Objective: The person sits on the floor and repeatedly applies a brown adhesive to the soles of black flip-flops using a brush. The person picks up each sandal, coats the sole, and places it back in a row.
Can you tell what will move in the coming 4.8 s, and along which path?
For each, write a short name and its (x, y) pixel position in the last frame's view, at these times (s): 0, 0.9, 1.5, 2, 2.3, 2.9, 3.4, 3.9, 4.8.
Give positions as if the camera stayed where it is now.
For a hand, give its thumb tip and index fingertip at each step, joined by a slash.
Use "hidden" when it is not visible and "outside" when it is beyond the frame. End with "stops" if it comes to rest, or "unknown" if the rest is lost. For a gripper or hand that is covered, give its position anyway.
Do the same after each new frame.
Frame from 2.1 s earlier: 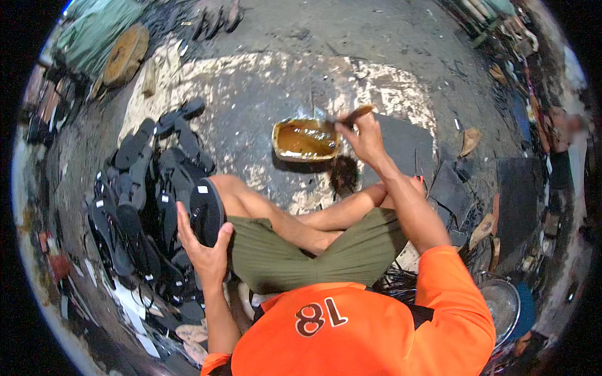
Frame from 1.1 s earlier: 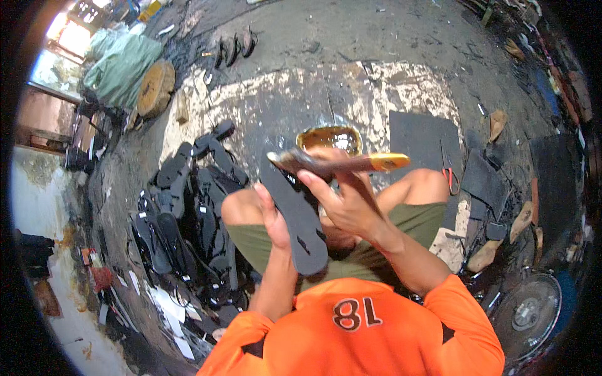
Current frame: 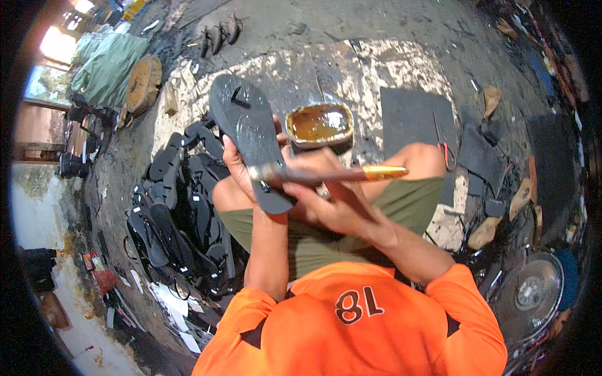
wide glue brush with brown and yellow handle: (325, 175) (494, 131) (411, 90) (340, 98) (359, 95) (379, 87) (341, 107) (408, 94) (338, 160)
black flip-flop: (251, 141) (384, 60) (412, 38) stops
black flip-flop: hidden hidden (130, 220) (231, 199) (204, 186) (284, 182) (298, 179) (307, 226) (297, 124)
left hand: (222, 139)/(251, 114) (367, 49)/(387, 58) (131, 203)/(122, 209) (232, 214)/(217, 199) (231, 207)/(203, 183) (254, 169)/(278, 157) (257, 163)/(289, 150) (268, 220)/(310, 202) (271, 114)/(306, 111)
right hand: (292, 191)/(292, 168) (479, 126)/(486, 115) (388, 92)/(386, 88) (330, 106)/(330, 97) (348, 104)/(351, 93) (361, 94)/(362, 87) (314, 122)/(316, 105) (380, 96)/(379, 87) (319, 181)/(311, 163)

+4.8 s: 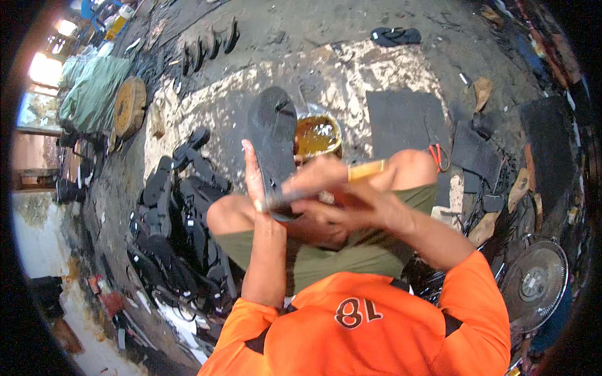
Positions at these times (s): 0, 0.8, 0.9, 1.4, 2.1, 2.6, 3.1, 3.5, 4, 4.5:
wide glue brush with brown and yellow handle: (318, 188) (423, 107) (378, 105) (329, 108) (297, 156) (295, 204) (363, 151) (298, 178) (311, 199) (307, 173)
black flip-flop: (275, 150) (389, 57) stops
black flip-flop: hidden (138, 245) (167, 265) (179, 277) (227, 235) (261, 233) (259, 223) (240, 187) (254, 177) (270, 163)
left hand: (248, 142)/(283, 134) (147, 225)/(135, 231) (185, 269)/(160, 269) (180, 289)/(166, 273) (195, 228)/(208, 203) (217, 225)/(249, 189) (237, 230)/(273, 202) (203, 193)/(235, 161) (225, 170)/(261, 157) (238, 159)/(273, 144)
right hand: (301, 211)/(291, 195) (404, 109)/(402, 109) (355, 118)/(359, 111) (316, 125)/(316, 117) (281, 161)/(284, 152) (273, 220)/(268, 194) (331, 165)/(329, 153) (271, 202)/(267, 181) (288, 221)/(278, 198) (285, 198)/(276, 181)

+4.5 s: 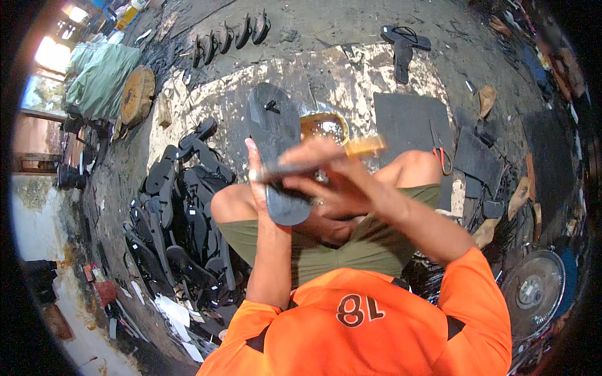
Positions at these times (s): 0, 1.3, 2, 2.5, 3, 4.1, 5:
wide glue brush with brown and yellow handle: (317, 163) (317, 129) (333, 122) (296, 150) (323, 183) (422, 128) (319, 119)
black flip-flop: (279, 152) (377, 65) stops
black flip-flop: hidden (142, 251) (252, 214) (281, 219) (246, 187) (327, 108) (341, 30)
left hand: (248, 147)/(284, 134) (136, 256)/(127, 248) (207, 208)/(233, 192) (230, 212)/(265, 179) (218, 200)/(256, 173) (310, 88)/(335, 89) (153, 195)/(148, 185)
right hand: (294, 186)/(286, 169) (314, 140)/(318, 128) (309, 132)/(316, 125) (276, 174)/(280, 152) (306, 192)/(305, 177) (393, 132)/(393, 118) (315, 130)/(320, 123)

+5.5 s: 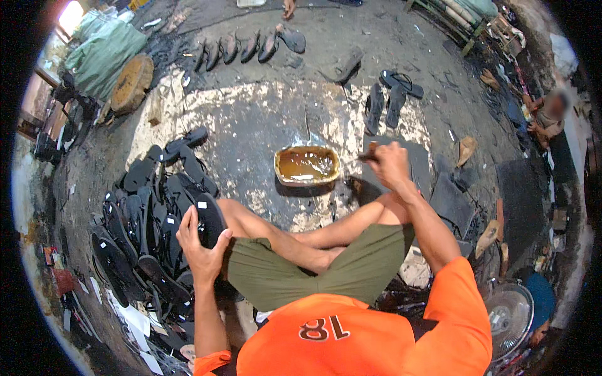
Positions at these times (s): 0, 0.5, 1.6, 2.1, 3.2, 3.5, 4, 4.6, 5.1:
wide glue brush with brown and yellow handle: (369, 156) (308, 175) (312, 226) (306, 169) (314, 157) (347, 143) (300, 189) (317, 177) (316, 206)
black flip-flop: (207, 218) (271, 235) (244, 181) (289, 185) (359, 102) stops
black flip-flop: hidden hidden hidden hidden (170, 151) (216, 226) (257, 231) (273, 254) (261, 214)
left hand: (227, 232)/(194, 207) (227, 217)/(255, 197) (217, 184)/(258, 171) (258, 172)/(292, 168) (166, 155)/(158, 141) (214, 235)/(199, 214) (216, 212)/(243, 191) (230, 242)/(264, 220) (223, 203)/(252, 189)
right hand: (367, 161)/(370, 152) (278, 196)/(282, 178) (285, 236)/(286, 216) (293, 199)/(292, 188) (315, 167)/(318, 159) (338, 159)/(337, 149) (275, 201)/(279, 181) (298, 194)/(301, 175) (285, 228)/(286, 210)

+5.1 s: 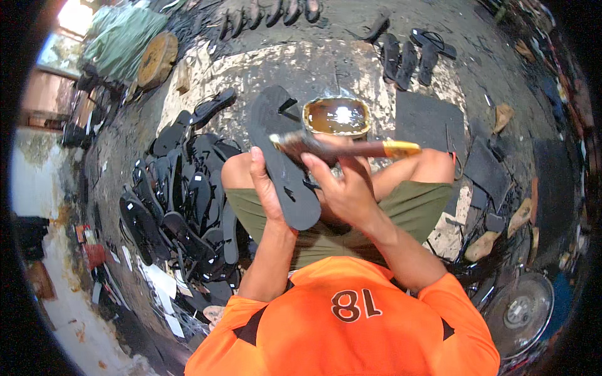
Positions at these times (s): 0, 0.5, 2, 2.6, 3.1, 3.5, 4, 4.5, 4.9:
wide glue brush with brown and yellow handle: (340, 149) (330, 178) (430, 105) (347, 104) (437, 78) (321, 120) (387, 110) (334, 157) (315, 181)
black flip-flop: (283, 157) (283, 139) (360, 60) stops
black flip-flop: hidden hidden (131, 222) (137, 206) (217, 175) (288, 187) (303, 227) (265, 139) (276, 133)
left hand: (243, 147)/(274, 133) (250, 128)/(280, 116) (129, 184)/(123, 190) (152, 211)/(148, 204) (237, 185)/(220, 159) (243, 188)/(271, 157) (260, 227)/(300, 201) (237, 144)/(276, 128) (257, 133)/(291, 126)
right hand: (307, 171)/(309, 152) (306, 189)/(300, 168) (411, 108)/(411, 109) (342, 112)/(344, 102) (412, 73)/(406, 75) (289, 143)/(294, 122) (355, 119)/(352, 112) (303, 176)/(306, 153) (291, 187)/(285, 175)

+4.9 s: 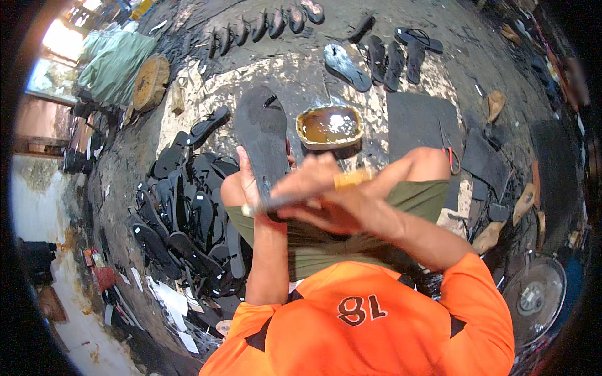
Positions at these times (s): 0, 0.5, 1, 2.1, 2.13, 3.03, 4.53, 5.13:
wide glue brush with brown and yellow handle: (306, 193) (392, 124) (441, 113) (324, 134) (312, 146) (400, 127) (441, 122) (333, 122)
black flip-flop: (264, 150) (300, 101) (312, 74) stops
black flip-flop: (208, 126) (208, 126) (197, 138) (259, 195) (269, 200) (299, 211) (357, 51) (357, 51)
left hand: (245, 153)/(277, 143) (280, 83)/(300, 83) (200, 127)/(194, 126) (224, 193)/(249, 174) (228, 194)/(255, 172) (270, 219)/(298, 203) (268, 85)/(275, 87) (164, 232)/(156, 224)
right hand: (284, 202)/(277, 191) (363, 137)/(363, 126) (426, 121)/(428, 115) (327, 125)/(327, 117) (304, 146)/(306, 133) (368, 137)/(361, 138) (423, 121)/(422, 131) (326, 130)/(332, 123)

